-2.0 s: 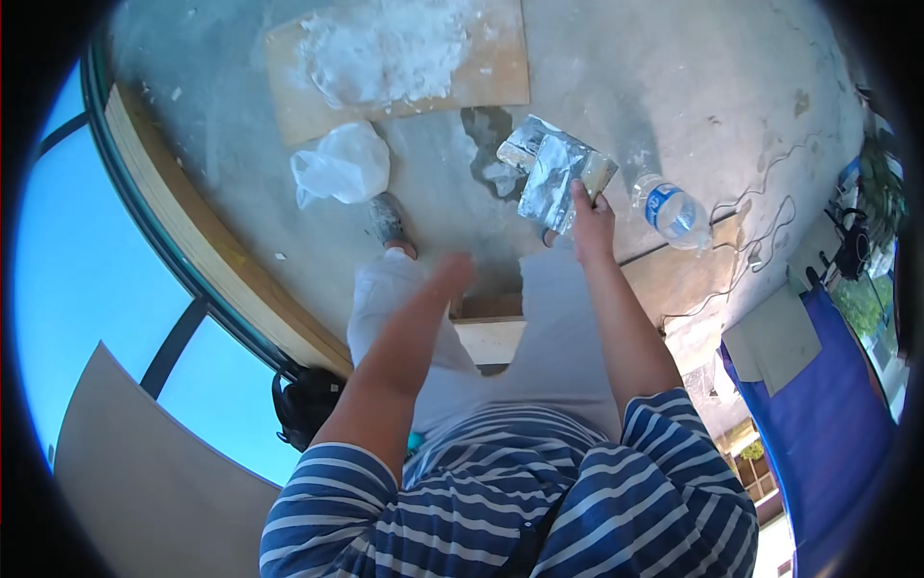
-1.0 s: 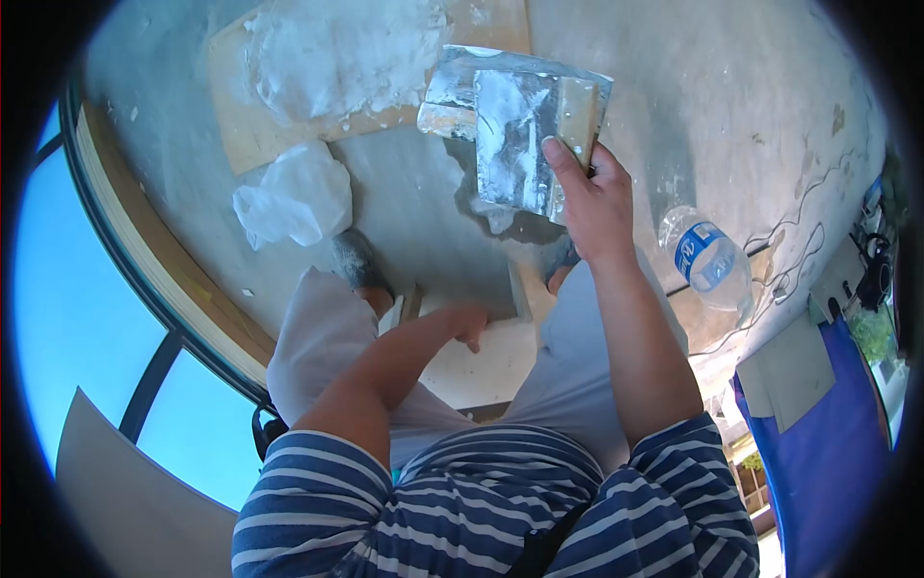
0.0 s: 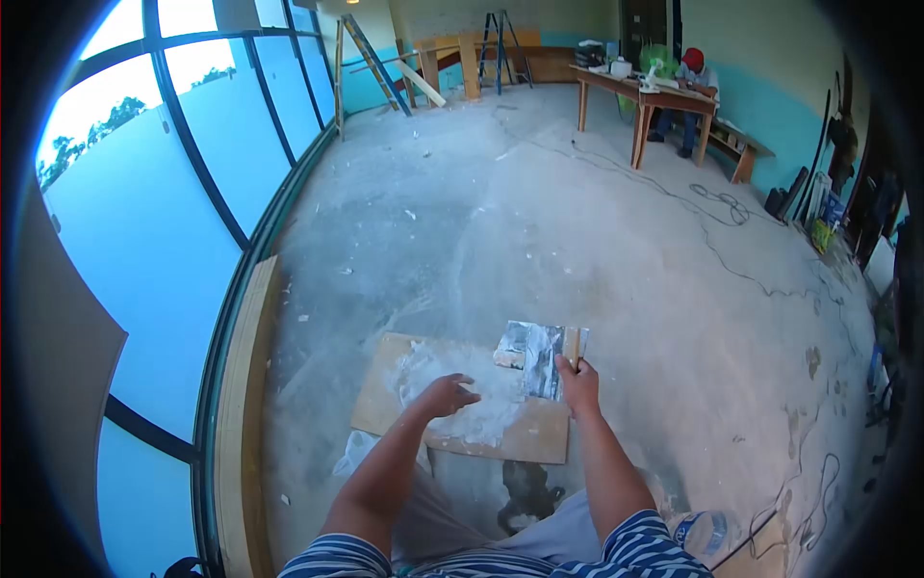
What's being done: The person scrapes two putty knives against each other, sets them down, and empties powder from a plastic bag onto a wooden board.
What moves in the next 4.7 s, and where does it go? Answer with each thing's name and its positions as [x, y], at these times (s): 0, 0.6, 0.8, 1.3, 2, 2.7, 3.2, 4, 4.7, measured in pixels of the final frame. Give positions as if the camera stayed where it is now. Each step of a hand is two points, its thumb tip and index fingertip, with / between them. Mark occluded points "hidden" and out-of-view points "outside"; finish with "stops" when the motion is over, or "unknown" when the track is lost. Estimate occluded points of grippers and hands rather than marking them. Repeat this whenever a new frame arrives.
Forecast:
wide putty knife with wooden handle: [515, 342] [514, 340] [510, 346] [528, 400] [564, 409] [566, 418] [556, 414] [536, 403] [555, 377]
smaller putty knife with wooden handle: [553, 361] [556, 362] [550, 361] [547, 394] [587, 405] [592, 414] [581, 416] [563, 407] [583, 389]
white plastic bag: [361, 454] [361, 454] [361, 454] [361, 454] [361, 454] [361, 454] [362, 462] [278, 506] [278, 506]
left hand: [479, 402]/[474, 387] [340, 483]/[324, 485] [348, 517]/[331, 523] [353, 486]/[336, 483] [358, 471]/[323, 463] [370, 455]/[337, 453] [349, 458]/[347, 461] [321, 394]/[313, 394] [441, 468]/[444, 464]
right hand: [558, 359]/[563, 369] [564, 357]/[566, 368] [554, 359]/[562, 369] [540, 415]/[556, 403] [584, 401]/[600, 398] [592, 409]/[603, 414] [581, 412]/[594, 410] [565, 402]/[577, 405] [585, 384]/[595, 391]

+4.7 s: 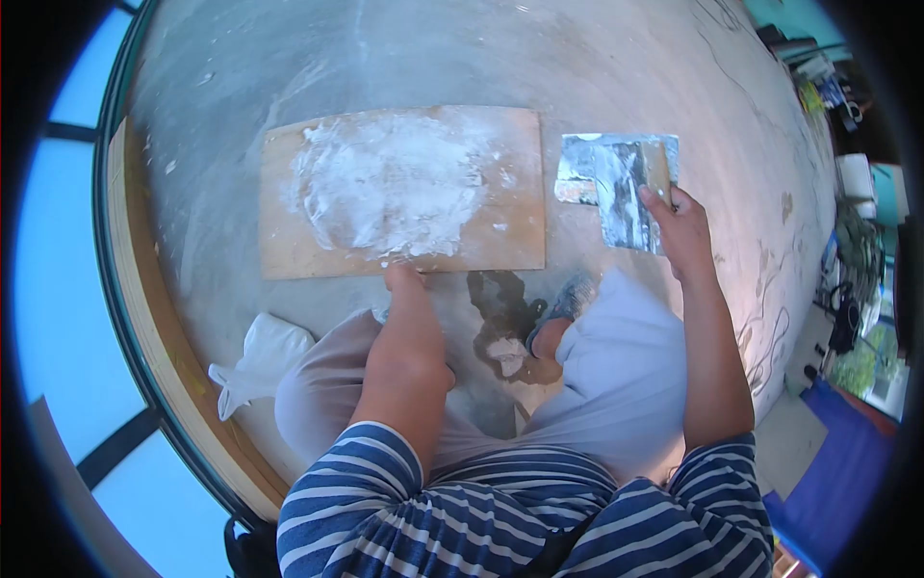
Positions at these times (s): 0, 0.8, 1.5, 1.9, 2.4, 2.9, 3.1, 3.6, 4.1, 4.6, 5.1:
wide putty knife with wooden handle: [582, 165] [611, 194] [559, 221] [401, 311] [435, 311] [505, 338] [530, 375] [581, 384] [521, 384] [490, 347] [514, 356]
smaller putty knife with wooden handle: [632, 194] [643, 224] [628, 302] [523, 370] [551, 367] [581, 365] [604, 325] [613, 335] [560, 362] [553, 362] [544, 361]
wooden board with white plaster: [403, 189] [423, 216] [406, 335] stops
left hand: [397, 287]/[398, 278] [420, 284]/[426, 278] [507, 332]/[531, 282] [389, 372]/[406, 331] [437, 313]/[424, 289] [508, 370]/[490, 354] [533, 407]/[515, 392] [550, 423]/[532, 415] [523, 417]/[501, 403] [500, 383]/[478, 369] [521, 396]/[503, 377]
right hand: [643, 191]/[645, 199] [658, 227]/[660, 227] [682, 315]/[644, 283] [591, 370]/[554, 338] [573, 387]/[588, 355] [600, 391]/[603, 349] [629, 345]/[620, 308] [626, 362]/[601, 318] [584, 378]/[570, 338] [596, 370]/[588, 334] [563, 365]/[570, 336]

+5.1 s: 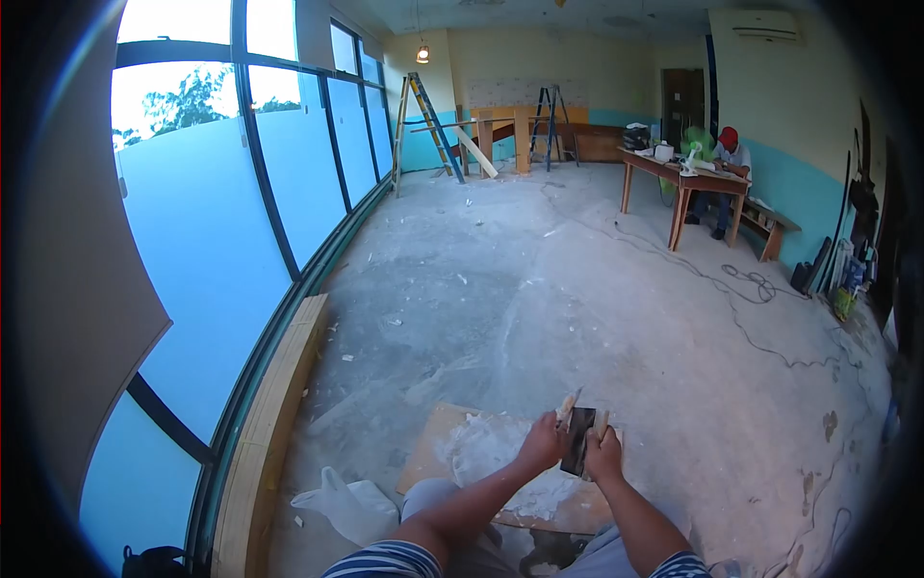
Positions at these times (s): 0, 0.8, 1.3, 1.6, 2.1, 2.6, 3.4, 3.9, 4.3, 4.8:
wide putty knife with wooden handle: [569, 407] [605, 441] [604, 434] [533, 379] [531, 430] [535, 440] [564, 434] [576, 425] [575, 431] [556, 402]
smaller putty knife with wooden handle: [583, 438] [629, 410] [620, 408] [595, 429] [569, 456] [590, 442] [606, 425] [641, 411] [632, 409] [578, 438]
left hand: [571, 431]/[565, 424] [586, 460]/[603, 448] [574, 447]/[593, 430] [528, 392]/[524, 386] [530, 407]/[531, 426] [545, 425]/[534, 436] [566, 444]/[568, 431] [556, 440]/[567, 428] [566, 448]/[581, 436] [540, 420]/[549, 408]
right hand: [589, 430]/[596, 432] [617, 421]/[602, 425] [596, 415]/[580, 424] [606, 422]/[591, 427] [579, 442]/[566, 449] [606, 428]/[594, 433] [622, 417]/[613, 418] [657, 405]/[653, 407] [644, 405]/[643, 408] [596, 424]/[598, 422]

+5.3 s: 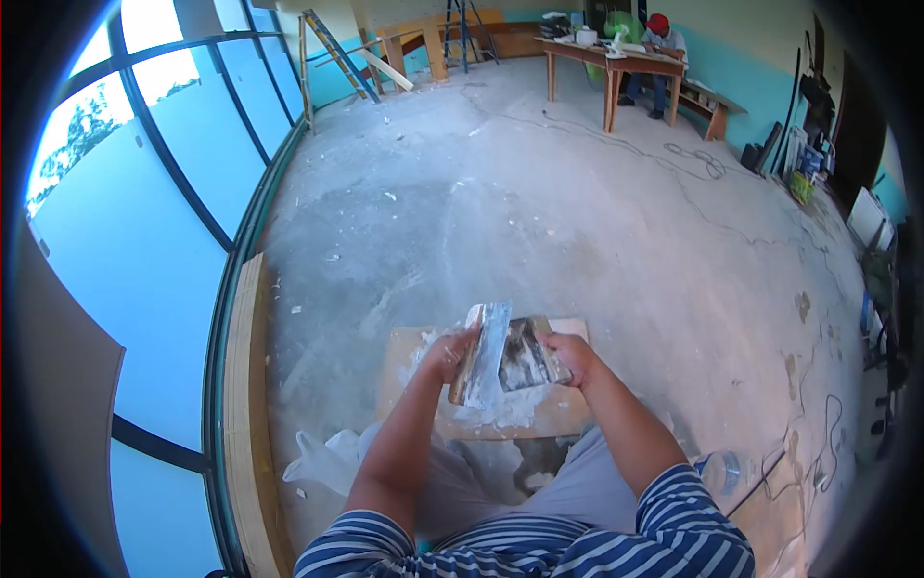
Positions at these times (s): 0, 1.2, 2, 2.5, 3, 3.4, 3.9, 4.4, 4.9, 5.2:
wide putty knife with wooden handle: [482, 354] [509, 320] [343, 252] [467, 331] [511, 328] [500, 327] [496, 324] [499, 325] [489, 329] [492, 331]
smaller putty knife with wooden handle: [530, 353] [595, 297] [555, 320] [517, 343] [511, 351] [518, 323] [516, 327] [523, 327] stops
left hand: [473, 325]/[484, 339] [493, 348]/[503, 330] [341, 268]/[338, 260] [461, 352]/[460, 339] [521, 359]/[520, 352] [514, 354]/[516, 344] [508, 354]/[510, 341] [508, 352]/[508, 340] [500, 347]/[497, 334] [498, 345]/[496, 335]
right hand: [537, 336]/[525, 345] [608, 293]/[607, 297] [562, 315]/[570, 315] [520, 353]/[531, 341] [513, 363]/[524, 343] [524, 345]/[533, 331] [522, 346]/[531, 335] [525, 344]/[534, 335] [531, 336]/[541, 333] [529, 337]/[541, 334]

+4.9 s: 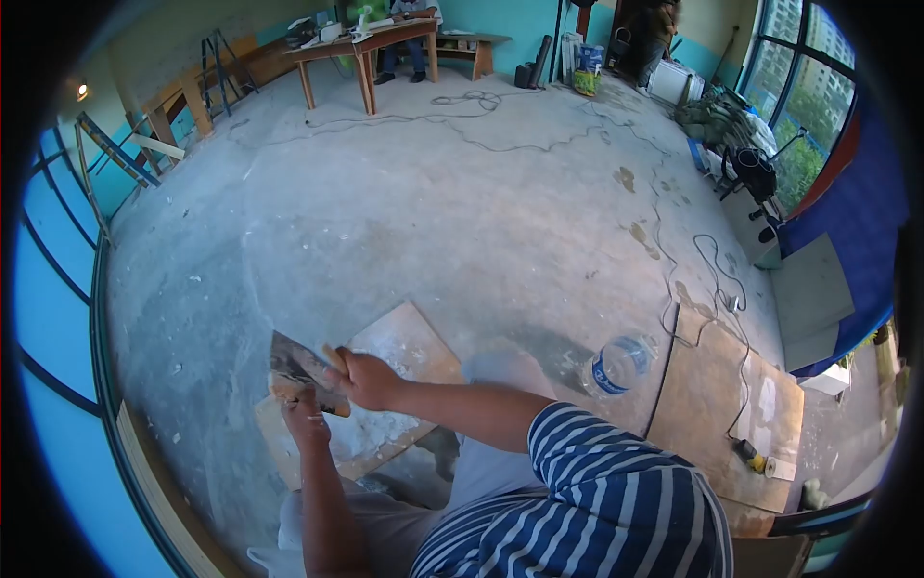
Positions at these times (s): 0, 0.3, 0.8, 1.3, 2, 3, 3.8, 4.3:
wide putty knife with wooden handle: [299, 376] [303, 376] [309, 373] [324, 373] [299, 400] [351, 372] [337, 382] [342, 385]
smaller putty knife with wooden handle: [321, 363] [325, 363] [338, 326] [339, 334] [353, 380] [387, 297] [372, 325] [366, 331]
left hand: [317, 387]/[309, 376] [315, 386]/[310, 376] [310, 385]/[306, 376] [320, 385]/[313, 376] [267, 377]/[292, 372] [355, 398]/[359, 377] [354, 395]/[360, 372] [347, 398]/[348, 374]
right hand: [330, 364]/[342, 354] [329, 366]/[342, 355] [334, 349]/[348, 340] [337, 341]/[353, 337] [349, 350]/[345, 365] [406, 269]/[401, 277] [379, 294]/[384, 306] [366, 308]/[372, 317]

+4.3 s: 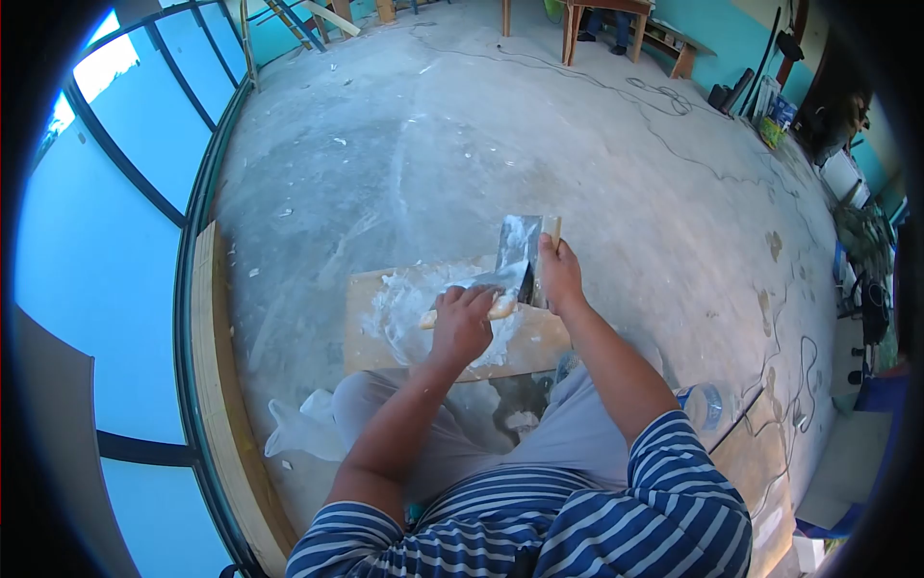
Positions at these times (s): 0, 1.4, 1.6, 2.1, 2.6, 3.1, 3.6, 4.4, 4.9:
wide putty knife with wooden handle: [484, 295] [531, 298] [507, 283] [400, 248] [412, 291] [458, 278] [457, 269] [468, 274] [445, 268]
smaller putty knife with wooden handle: [527, 257] [540, 244] [526, 249] [509, 278] [477, 280] [502, 263] [495, 269] [496, 268] [472, 273]
left hand: [481, 310]/[496, 288] [523, 334]/[529, 317] [504, 315]/[508, 296] [392, 256]/[386, 250] [404, 264]/[437, 272] [459, 274]/[476, 270] [468, 280]/[460, 276] [476, 294]/[472, 273] [459, 288]/[452, 270]
right hand: [540, 236]/[536, 248] [530, 264]/[514, 272] [510, 274]/[495, 278] [518, 255]/[508, 267] [487, 283]/[496, 267] [508, 262]/[521, 253] [495, 279]/[500, 263] [491, 282]/[496, 265] [486, 296]/[488, 276]

